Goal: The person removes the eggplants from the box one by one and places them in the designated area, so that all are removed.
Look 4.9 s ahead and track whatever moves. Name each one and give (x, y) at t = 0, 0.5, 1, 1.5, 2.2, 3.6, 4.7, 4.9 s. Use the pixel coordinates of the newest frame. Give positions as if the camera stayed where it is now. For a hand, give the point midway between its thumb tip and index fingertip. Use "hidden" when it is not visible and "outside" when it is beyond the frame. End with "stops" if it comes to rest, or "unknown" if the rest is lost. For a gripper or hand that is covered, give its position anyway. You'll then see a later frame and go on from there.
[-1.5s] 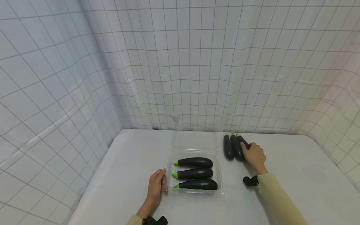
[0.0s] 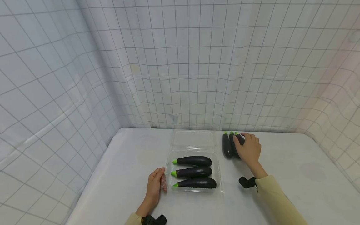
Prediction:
right hand: (232, 136) (206, 142) (190, 171) (185, 179) (183, 183) (183, 180) (183, 176) (183, 175)

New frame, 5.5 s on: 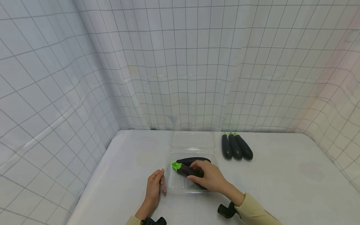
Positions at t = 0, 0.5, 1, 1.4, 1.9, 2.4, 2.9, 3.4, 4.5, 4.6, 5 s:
dark eggplant with green stem: (192, 174) (195, 171) (198, 168) (202, 165) (209, 164) (215, 163) (225, 164) (232, 167) (236, 179) stops
right hand: (183, 172) (185, 167) (188, 162) (193, 159) (201, 157) (208, 157) (219, 157) (225, 159) (227, 169) stops

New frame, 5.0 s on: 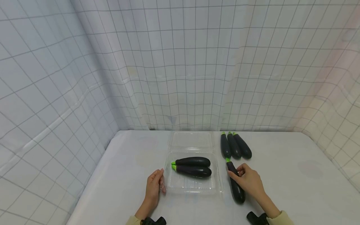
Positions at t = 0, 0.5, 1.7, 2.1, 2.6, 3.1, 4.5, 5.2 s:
right hand: (227, 171) (227, 171) (226, 170) (226, 170) (227, 170) (228, 169) (222, 164) (207, 157)

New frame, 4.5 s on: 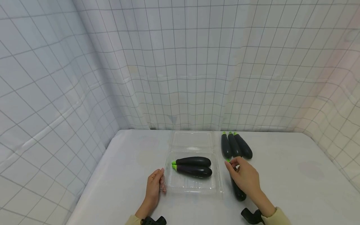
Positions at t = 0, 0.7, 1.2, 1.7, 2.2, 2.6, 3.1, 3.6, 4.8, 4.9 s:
right hand: (222, 164) (207, 157) (193, 162) (189, 165) (187, 167) (188, 169) (188, 171) (188, 172) (186, 176) (186, 176)

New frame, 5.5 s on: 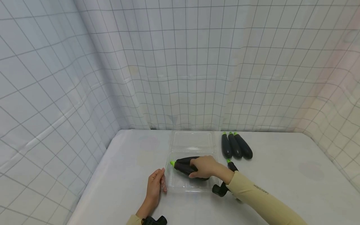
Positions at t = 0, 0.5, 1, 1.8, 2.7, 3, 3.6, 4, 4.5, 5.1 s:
dark eggplant with green stem: (191, 171) (190, 166) (189, 161) (196, 156) (216, 152) (222, 152) (230, 153) (236, 158) (241, 163) (244, 167)
right hand: (184, 172) (184, 167) (182, 162) (188, 156) (209, 152) (215, 152) (224, 155) (229, 159) (234, 161) (236, 165)

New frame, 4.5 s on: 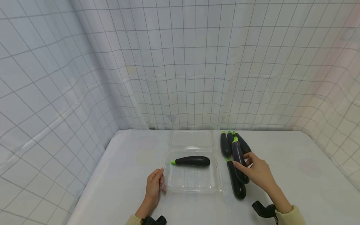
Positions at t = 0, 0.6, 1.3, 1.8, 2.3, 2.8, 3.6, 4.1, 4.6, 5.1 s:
dark eggplant with green stem: (240, 162) (243, 166) (246, 170) (247, 173) (248, 174) (248, 177) stops
right hand: (233, 160) (235, 164) (238, 168) (240, 170) (240, 171) (240, 174) stops

